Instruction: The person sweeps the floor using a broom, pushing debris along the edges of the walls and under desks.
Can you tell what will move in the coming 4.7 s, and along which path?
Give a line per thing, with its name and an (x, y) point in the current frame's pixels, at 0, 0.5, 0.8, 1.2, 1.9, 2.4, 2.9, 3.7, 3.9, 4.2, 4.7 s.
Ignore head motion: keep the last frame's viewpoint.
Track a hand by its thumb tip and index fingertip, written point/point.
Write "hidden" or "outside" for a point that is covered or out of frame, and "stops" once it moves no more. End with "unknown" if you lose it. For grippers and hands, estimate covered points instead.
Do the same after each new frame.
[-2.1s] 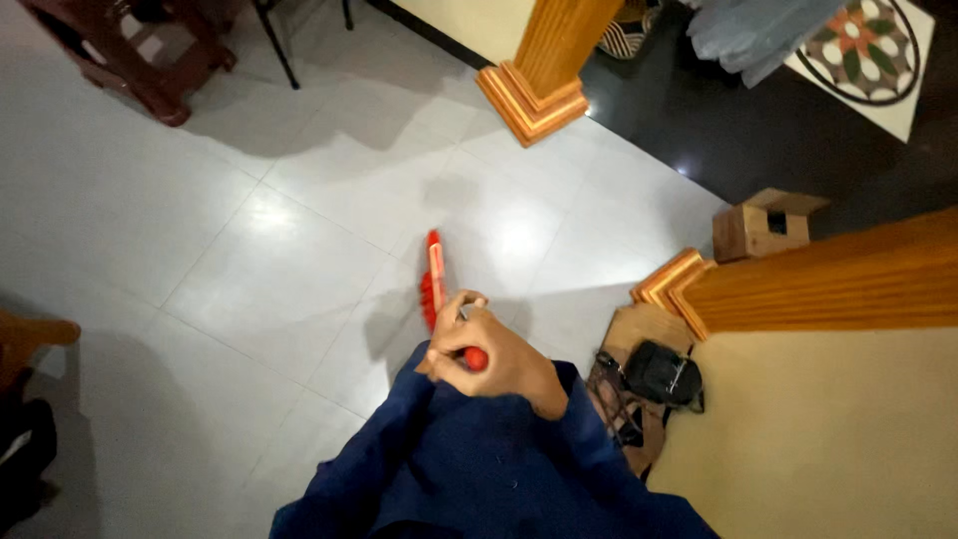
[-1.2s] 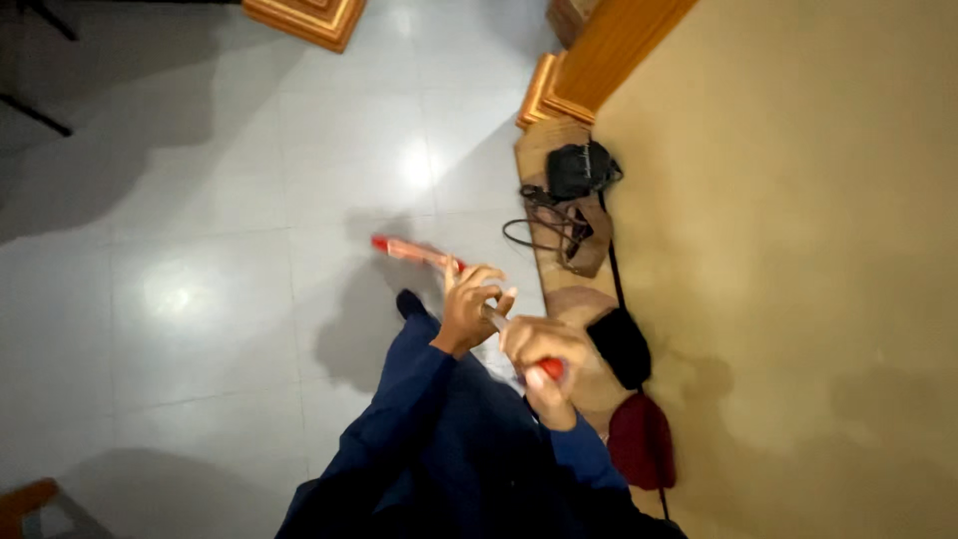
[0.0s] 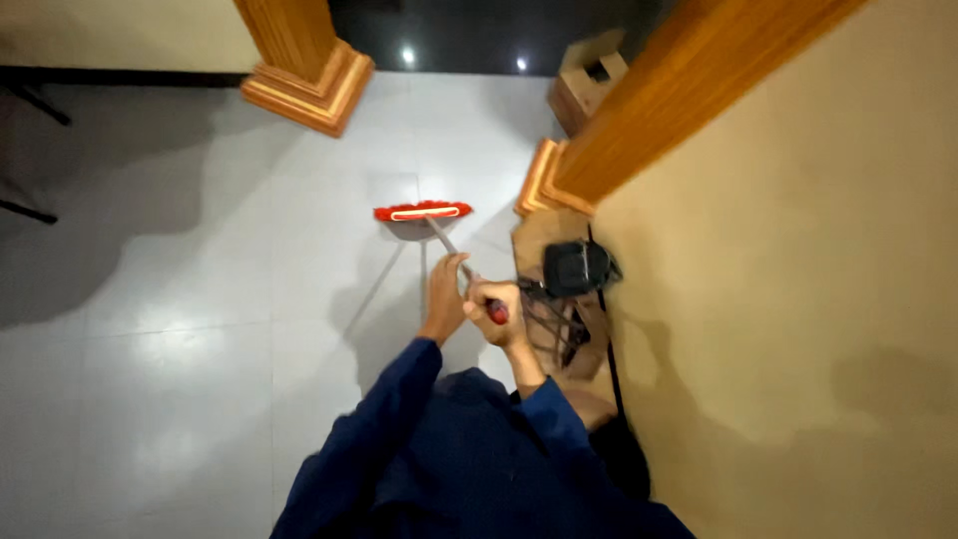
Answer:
red broom with metal handle: (446, 244) (396, 133) (345, 85) (367, 48) (344, 287) (417, 530) (313, 324) outside outside outside outside
left hand: (475, 287)/(463, 259) (413, 210)/(382, 180) (397, 165)/(375, 149) (386, 161)/(367, 153) (377, 273)/(311, 302) (413, 423)/(386, 444) (335, 291)/(313, 289) (317, 512)/(290, 519) outside outside outside
right hand: (465, 308)/(486, 314) (414, 172)/(436, 178) (365, 119)/(382, 121) (359, 88)/(374, 89) (350, 240)/(374, 229) (425, 445)/(429, 436) (330, 329)/(331, 318) outside outside outside outside

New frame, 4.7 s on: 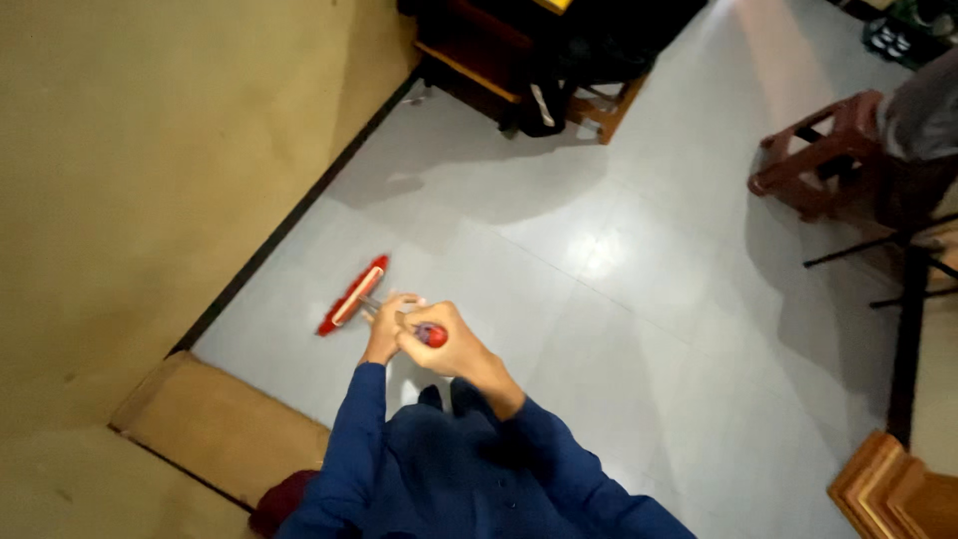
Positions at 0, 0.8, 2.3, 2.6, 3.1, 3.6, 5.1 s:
red broom with metal handle: (371, 305) (635, 473) (340, 173) (443, 239) (418, 197) (315, 94) (609, 345)
left hand: (417, 311)/(414, 304) (567, 433)/(573, 411) (404, 226)/(414, 214) (465, 270)/(477, 259) (450, 246)/(466, 230) (375, 147)/(374, 136) (625, 366)/(624, 367)
right hand: (403, 336)/(416, 346) (496, 416)/(513, 427) (354, 168)/(369, 189) (369, 190)/(393, 211) (357, 144)/(384, 163) (329, 124)/(340, 137) (609, 310)/(639, 333)

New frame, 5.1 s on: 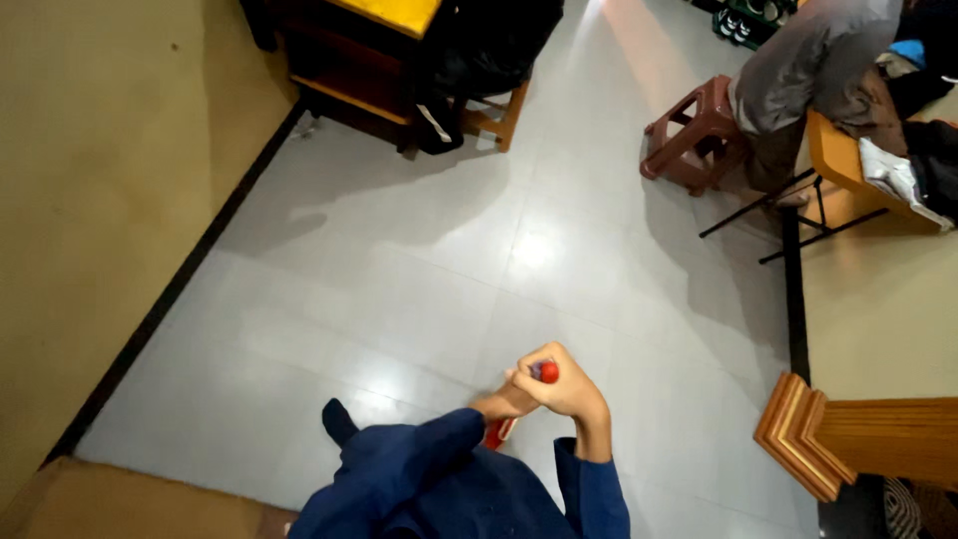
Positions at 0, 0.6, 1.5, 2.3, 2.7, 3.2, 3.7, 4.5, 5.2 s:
red broom with metal handle: (527, 386) (492, 385) (189, 163) (363, 296) (458, 356) (484, 396) (244, 330) (147, 281) (326, 324)
left hand: (553, 388)/(552, 388) (518, 383)/(520, 365) (266, 200)/(267, 188) (442, 326)/(447, 325) (491, 374)/(496, 370) (471, 389)/(473, 380) (351, 335)/(354, 323) (263, 309)/(271, 304) (318, 322)/(327, 325)
right hand: (509, 374)/(542, 388) (431, 388)/(453, 386) (233, 170)/(240, 188) (377, 284)/(393, 307) (423, 340)/(449, 354) (359, 412)/(386, 416) (312, 344)/(326, 368) (151, 288)/(180, 306) (165, 310)/(197, 317)

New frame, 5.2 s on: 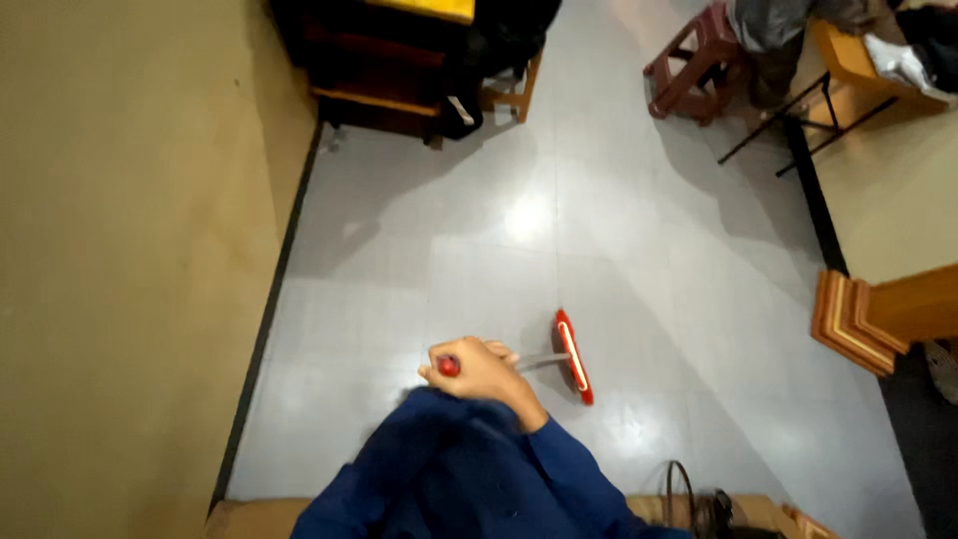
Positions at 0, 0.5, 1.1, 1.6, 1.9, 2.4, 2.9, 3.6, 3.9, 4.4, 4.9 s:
red broom with metal handle: (539, 359) (408, 328) (356, 315) (580, 354) (659, 381) (651, 371) (482, 324) (352, 267) (361, 270) (517, 323) (656, 361)
left hand: (510, 356)/(516, 357) (481, 345)/(486, 331) (413, 326)/(408, 305) (625, 361)/(624, 353) (655, 379)/(657, 372) (652, 386)/(650, 373) (539, 310)/(540, 304) (407, 277)/(404, 268) (420, 281)/(416, 273) (567, 326)/(564, 323) (664, 356)/(666, 352)
right hand: (425, 371)/(447, 373) (443, 357)/(457, 367) (407, 334)/(413, 341) (634, 361)/(655, 373) (657, 371)/(673, 380) (634, 386)/(662, 390) (570, 347)/(596, 358) (391, 275)/(410, 288) (405, 280)/(423, 293) (568, 319)/(587, 333) (655, 344)/(677, 354)

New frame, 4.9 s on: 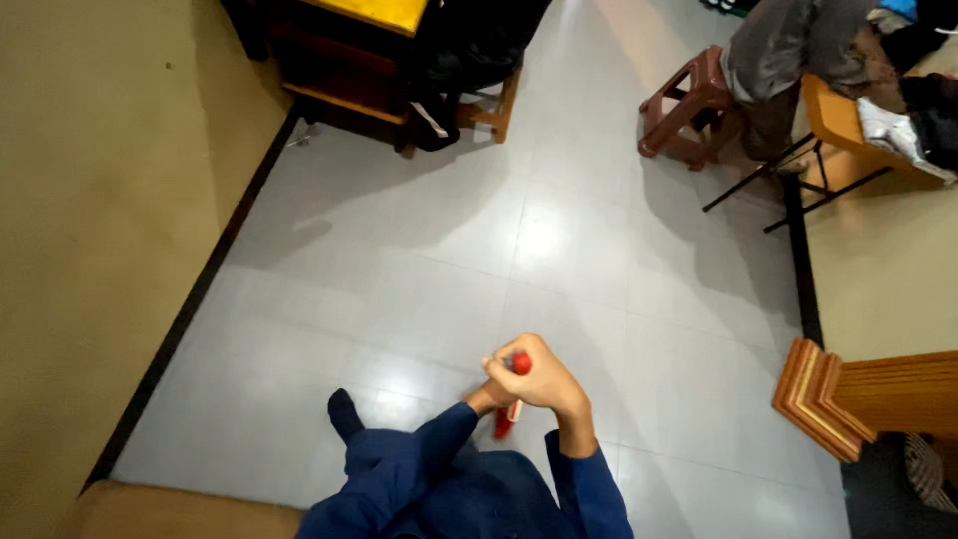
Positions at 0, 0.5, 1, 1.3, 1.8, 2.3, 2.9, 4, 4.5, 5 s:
red broom with metal handle: (515, 383) (516, 372) (233, 320) (161, 311) (262, 315) (386, 374) (97, 245) (199, 288) (414, 374) (488, 391)
left hand: (541, 380)/(545, 376) (473, 350)/(488, 348) (318, 315)/(317, 304) (243, 318)/(238, 309) (356, 349)/(355, 347) (361, 361)/(374, 359) (208, 288)/(224, 260) (285, 299)/(281, 302) (480, 385)/(481, 384) (514, 394)/(515, 385)
right hand: (489, 364)/(513, 377) (389, 385)/(411, 383) (291, 345)/(304, 352) (202, 328)/(222, 335) (257, 314)/(284, 336) (242, 359)/(264, 361) (131, 256)/(145, 280) (230, 307)/(248, 324) (450, 385)/(462, 405) (433, 374)/(452, 388)

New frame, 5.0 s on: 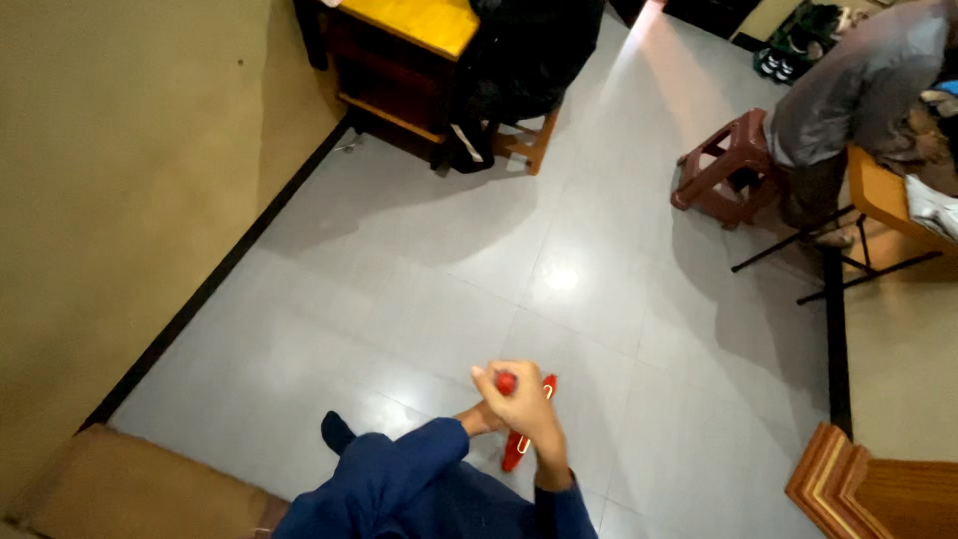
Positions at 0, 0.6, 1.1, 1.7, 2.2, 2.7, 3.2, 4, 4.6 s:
red broom with metal handle: (518, 404) (400, 371) (327, 355) (486, 410) (397, 323) (217, 146) (235, 119) (358, 209) (243, 111)
left hand: (539, 417)/(541, 408) (428, 369)/(432, 361) (401, 362)/(405, 352) (502, 405)/(503, 403) (422, 305)/(448, 324) (305, 192)/(298, 131) (293, 177)/(304, 167) (351, 234)/(369, 224) (301, 174)/(314, 162)
right hand: (474, 371)/(489, 390) (358, 406)/(389, 412) (378, 365)/(383, 379) (435, 386)/(471, 393) (343, 316)/(373, 326) (267, 164)/(272, 185) (254, 150)/(259, 166) (266, 158)/(278, 167) (233, 97)/(237, 116)

